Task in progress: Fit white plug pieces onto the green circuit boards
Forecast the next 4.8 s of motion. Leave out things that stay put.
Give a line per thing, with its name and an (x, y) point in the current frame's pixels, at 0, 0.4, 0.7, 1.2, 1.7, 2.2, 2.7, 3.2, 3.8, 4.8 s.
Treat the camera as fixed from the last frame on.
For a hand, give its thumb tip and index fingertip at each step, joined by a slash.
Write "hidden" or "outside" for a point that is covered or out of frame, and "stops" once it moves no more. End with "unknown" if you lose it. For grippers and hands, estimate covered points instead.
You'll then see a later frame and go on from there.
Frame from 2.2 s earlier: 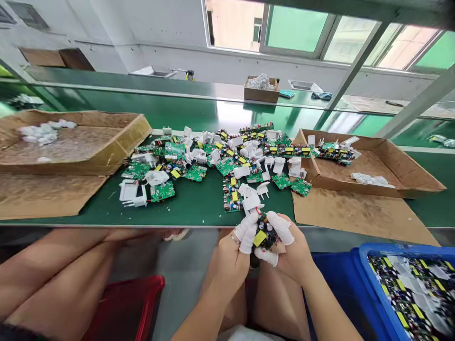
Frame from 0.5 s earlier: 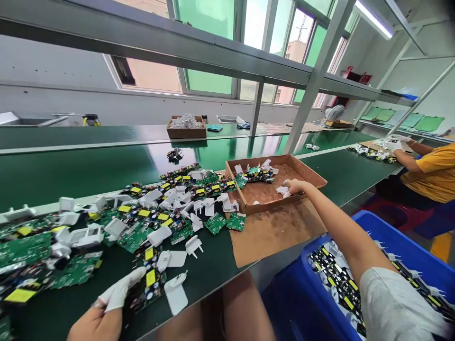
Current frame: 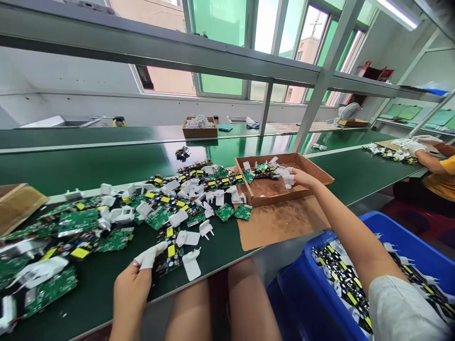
bunch of small white pieces: (287, 176) (230, 238) (228, 236) (238, 231) (228, 236) stops
green circuit board with white plug: (169, 259) (172, 257) (170, 263) (175, 259) (142, 263) (108, 275) (169, 270) (137, 243) (134, 257) (117, 240)
green circuit board with white plug: (169, 240) (164, 244) (158, 248) (165, 248) hidden hidden hidden hidden (127, 269) (121, 261)
green circuit board with white plug: (168, 229) (164, 234) (160, 237) (167, 234) hidden hidden hidden hidden (162, 261) (172, 239)
left hand: (157, 250)/(158, 259) (159, 260)/(166, 248) (183, 272)/(178, 255) (177, 266)/(169, 237) (150, 260)/(148, 243) (114, 287)/(113, 265) (158, 268)/(161, 268) (142, 240)/(142, 236) (125, 255)/(114, 249) (126, 235)/(116, 231)
right hand: (284, 179)/(281, 176) (243, 242)/(234, 230) (230, 241)/(227, 238) (227, 246)/(224, 241) (218, 259)/(215, 248) (214, 275)/(208, 266) (217, 280)/(212, 273) (223, 283)/(219, 277) (225, 289)/(224, 282) (190, 269)/(191, 254)

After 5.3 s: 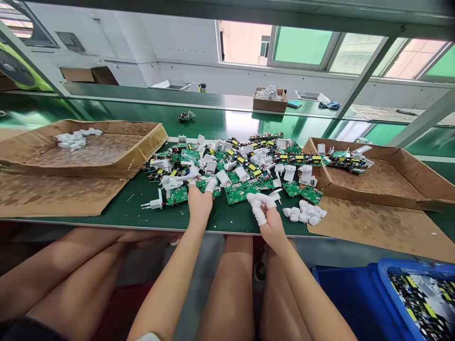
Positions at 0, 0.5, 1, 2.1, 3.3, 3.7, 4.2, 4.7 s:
green circuit board with white plug: (204, 187) (246, 208) (255, 216) (265, 232) (271, 272) (267, 295) (265, 251) (267, 243)
left hand: (210, 181)/(201, 177) (249, 208)/(242, 191) (258, 215)/(254, 202) (269, 237)/(264, 215) (268, 297)/(268, 254) (273, 314)/(269, 288) (272, 254)/(261, 230) (265, 243)/(257, 224)
right hand: (254, 207)/(250, 197) (252, 216)/(249, 208) (257, 228)/(258, 203) (271, 223)/(256, 219) (289, 218)/(289, 211) (290, 206)/(284, 198) (275, 243)/(267, 232) (272, 256)/(283, 225)

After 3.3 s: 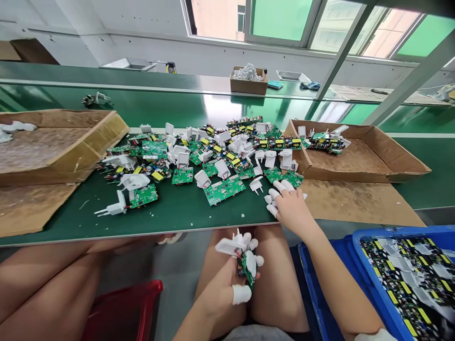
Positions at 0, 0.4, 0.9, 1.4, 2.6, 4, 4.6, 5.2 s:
green circuit board with white plug: (247, 267) (247, 286) (243, 239) (248, 229) (250, 191) (167, 115) stops
green circuit board with white plug: (216, 193) (216, 193) (216, 193) (216, 193) hidden (218, 202) (219, 199) (197, 185)
green circuit board with white plug: (235, 186) (235, 186) (235, 186) (235, 186) hidden hidden hidden (211, 198)
left hand: (250, 288)/(251, 243) (257, 301)/(254, 275) (253, 245)/(242, 221) (243, 236)/(238, 216) (202, 177)/(225, 172) (206, 206)/(212, 204) (219, 202)/(214, 198) (204, 186)/(197, 180)
right hand: (272, 205)/(272, 198) (273, 193)/(266, 185) (255, 234)/(244, 224) (252, 247)/(262, 215) (223, 184)/(224, 150) (273, 203)/(270, 195) (277, 200)/(274, 201) (279, 201)/(274, 200)

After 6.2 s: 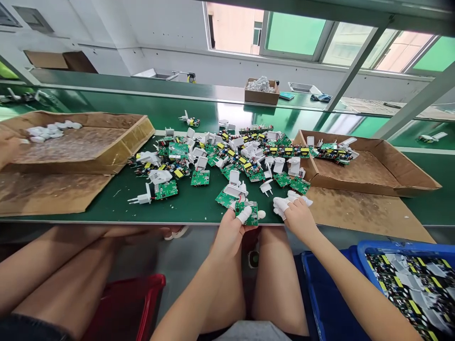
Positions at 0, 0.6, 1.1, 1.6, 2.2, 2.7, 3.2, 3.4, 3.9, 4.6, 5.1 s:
green circuit board with white plug: (247, 212) (259, 210) (176, 274) (200, 259) (253, 235) (255, 228) (248, 220) (245, 214) (257, 228) (267, 223) (273, 234)
left hand: (253, 206)/(247, 200) (265, 211)/(258, 200) (263, 230)/(253, 201) (249, 225)/(249, 213) (255, 240)/(248, 220) (255, 231)/(250, 213) unknown
right hand: (281, 205)/(276, 203) (264, 218)/(261, 212) unknown

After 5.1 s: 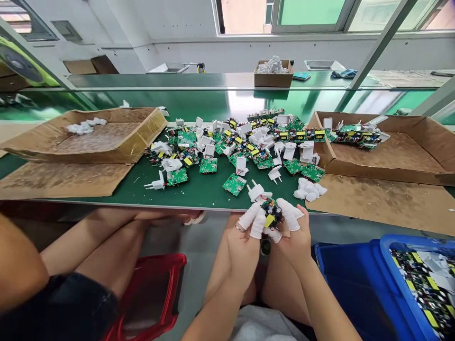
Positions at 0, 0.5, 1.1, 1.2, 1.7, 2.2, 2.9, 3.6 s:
green circuit board with white plug: (271, 215) (264, 197) (129, 20) (179, 59) (239, 78) (255, 95) stops
green circuit board with white plug: (234, 185) (234, 185) (234, 185) (234, 185) (237, 182) (248, 194) (269, 206) (270, 215)
left hand: (261, 216)/(260, 204) (258, 200)/(261, 192) (224, 135)/(233, 136) (210, 134)/(223, 136) (240, 186)/(232, 177) (251, 191)/(249, 184) (271, 197)/(265, 191) (277, 214)/(267, 201)
right hand: (268, 223)/(279, 202) (267, 215)/(277, 190) (235, 139)/(229, 109) (240, 125)/(237, 104) (260, 107)/(264, 99) (306, 204)/(301, 187) (293, 200)/(289, 186) (274, 223)/(271, 193)

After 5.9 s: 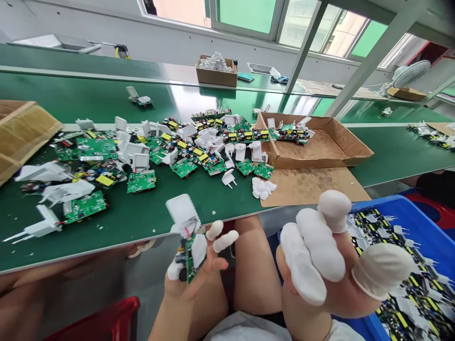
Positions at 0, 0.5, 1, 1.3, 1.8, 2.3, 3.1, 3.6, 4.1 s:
green circuit board with white plug: (191, 256) (228, 240) (225, 235) (229, 233) (231, 225) (231, 219) (221, 214) (217, 231) (219, 231)
left hand: (182, 261)/(197, 232) (230, 244)/(226, 222) (230, 239)/(225, 221) (233, 235)/(229, 218) (240, 227)/(231, 211) (240, 222)/(229, 207) (221, 217)/(215, 203) (204, 226)/(202, 216) (204, 247)/(211, 226)

